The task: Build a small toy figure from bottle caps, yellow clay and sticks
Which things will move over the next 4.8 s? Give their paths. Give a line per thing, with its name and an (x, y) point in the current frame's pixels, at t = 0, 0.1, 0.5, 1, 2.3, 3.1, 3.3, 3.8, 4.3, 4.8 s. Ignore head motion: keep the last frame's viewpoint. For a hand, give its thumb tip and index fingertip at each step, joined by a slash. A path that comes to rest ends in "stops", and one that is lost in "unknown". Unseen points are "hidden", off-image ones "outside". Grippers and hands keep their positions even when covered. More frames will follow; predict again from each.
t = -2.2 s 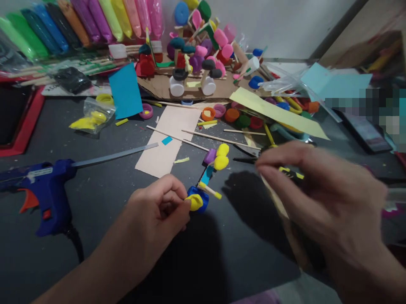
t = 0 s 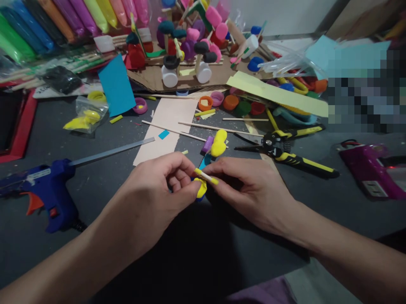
left hand: (199, 184)/(196, 184) (200, 183)/(198, 182) (202, 184)/(200, 177) (206, 183)/(197, 180) (205, 181)/(199, 186) (204, 181)/(200, 184) (208, 181)/(204, 186) (206, 185)/(210, 180) (206, 183)/(208, 178) (206, 182)/(205, 181)
right hand: (210, 176)/(199, 178) (210, 177)/(199, 178) (210, 177)/(199, 178) (212, 187)/(212, 198) (209, 184)/(208, 191) (213, 179)/(212, 189) (211, 185)/(213, 192) (209, 186)/(214, 194) (213, 182)/(215, 195) (208, 185)/(213, 195)

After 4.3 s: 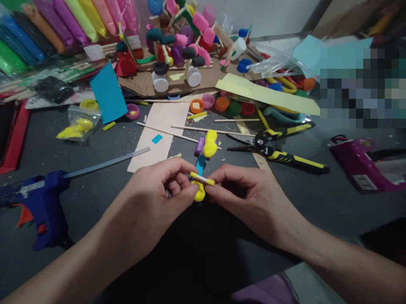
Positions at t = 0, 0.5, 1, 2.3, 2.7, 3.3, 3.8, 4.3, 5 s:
left hand: (198, 186)/(200, 180) (199, 185)/(198, 184) (197, 186)/(195, 186) (199, 184)/(197, 181) (199, 181)/(200, 182) (201, 184)/(199, 179) (203, 183)/(201, 180) (199, 183)/(202, 184) (198, 183)/(201, 185)
right hand: (205, 184)/(208, 197) (199, 188)/(206, 197) (203, 189)/(210, 198) (204, 190)/(210, 195) (204, 187)/(210, 195) (212, 179)/(204, 182) (209, 183)/(197, 183) (208, 191)/(197, 187) (214, 185)/(198, 180)

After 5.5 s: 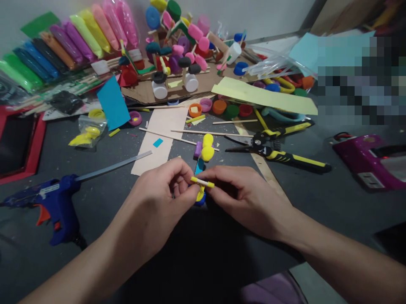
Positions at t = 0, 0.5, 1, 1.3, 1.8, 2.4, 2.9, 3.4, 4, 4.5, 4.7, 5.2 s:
yellow clay piece: (200, 194) (201, 193) (199, 192) (201, 192) (201, 193) (199, 192) (198, 188) (195, 186) (185, 197) (204, 211) stops
left hand: (196, 186)/(191, 189) (200, 186)/(192, 185) (193, 185)/(188, 183) (196, 186)/(186, 196) (194, 183)/(180, 197) (193, 183)/(180, 195) (195, 180)/(185, 191) (193, 180)/(186, 186) (189, 190)/(187, 187) (201, 209)/(214, 211) (209, 211)/(211, 198) (206, 213)/(200, 190)
right hand: (210, 185)/(193, 184) (200, 198)/(197, 189) (202, 198)/(194, 185) (199, 198)/(193, 186) (201, 199)/(212, 197) (207, 190)/(205, 199) (204, 187)/(199, 191) (204, 186)/(197, 190) (214, 182)/(211, 191) (209, 207)/(212, 213) (212, 202)/(213, 209) (206, 206)/(202, 210)

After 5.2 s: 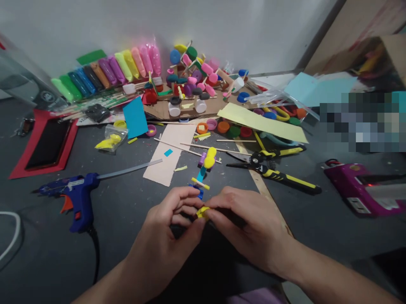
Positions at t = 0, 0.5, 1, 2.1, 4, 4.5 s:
left hand: (205, 215)/(202, 196) (203, 215)/(204, 208) (202, 214)/(205, 210) (209, 212)/(204, 210) (182, 200)/(257, 149) (190, 162)/(255, 128)
right hand: (207, 209)/(203, 212) (202, 212)/(201, 215) (207, 214)/(201, 213) (207, 222)/(198, 219) unknown

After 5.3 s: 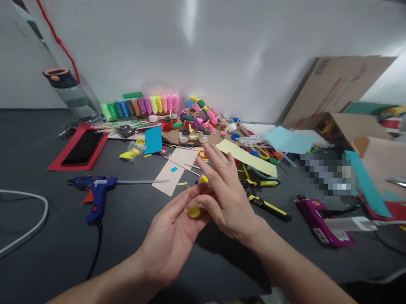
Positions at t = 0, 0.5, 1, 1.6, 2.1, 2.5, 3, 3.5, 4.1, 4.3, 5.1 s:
yellow clay piece: (194, 212) (199, 213) (200, 206) (199, 203) (197, 203) (195, 203) stops
left hand: (192, 189)/(205, 183) (211, 214)/(217, 198) (205, 208)/(211, 201) (199, 204)/(197, 198) (200, 208)/(201, 196) (195, 207)/(198, 195) (192, 207)/(198, 202) (194, 206)/(199, 203) (192, 204)/(198, 204) (192, 205)/(198, 206) (192, 203)/(198, 202)
right hand: (195, 194)/(196, 159) (202, 217)/(193, 209) (205, 209)/(198, 202) (203, 205)/(198, 202) (202, 206)/(198, 200) (200, 206)/(198, 200) (198, 204)/(196, 201) (200, 202)/(197, 201) stops

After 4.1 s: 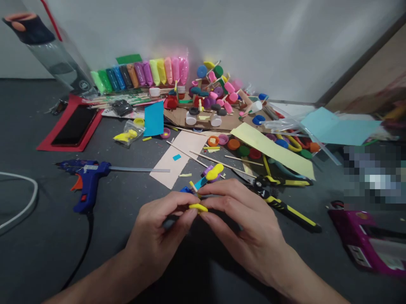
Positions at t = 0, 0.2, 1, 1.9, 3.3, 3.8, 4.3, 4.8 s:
yellow clay piece: (198, 207) (198, 209) (195, 208) (195, 207) (191, 207) (177, 192) (166, 179) (169, 179)
pale yellow paper sheet: (273, 149) (273, 149) (273, 149) (273, 149) (273, 149) (273, 149) (273, 149) (299, 127)
left hand: (193, 208)/(201, 208) (193, 210)/(200, 211) (194, 207)/(201, 205) (192, 208)/(200, 207) (194, 204)/(196, 205) (182, 190)/(181, 189) (176, 178)/(171, 176) (181, 179)/(173, 178)
right hand: (204, 210)/(200, 209) (202, 211)/(199, 214) (203, 209)/(201, 212) (202, 210)/(200, 206) (238, 196)/(229, 194) (262, 189)/(259, 191) (249, 170)/(249, 176) (302, 151)/(303, 138)

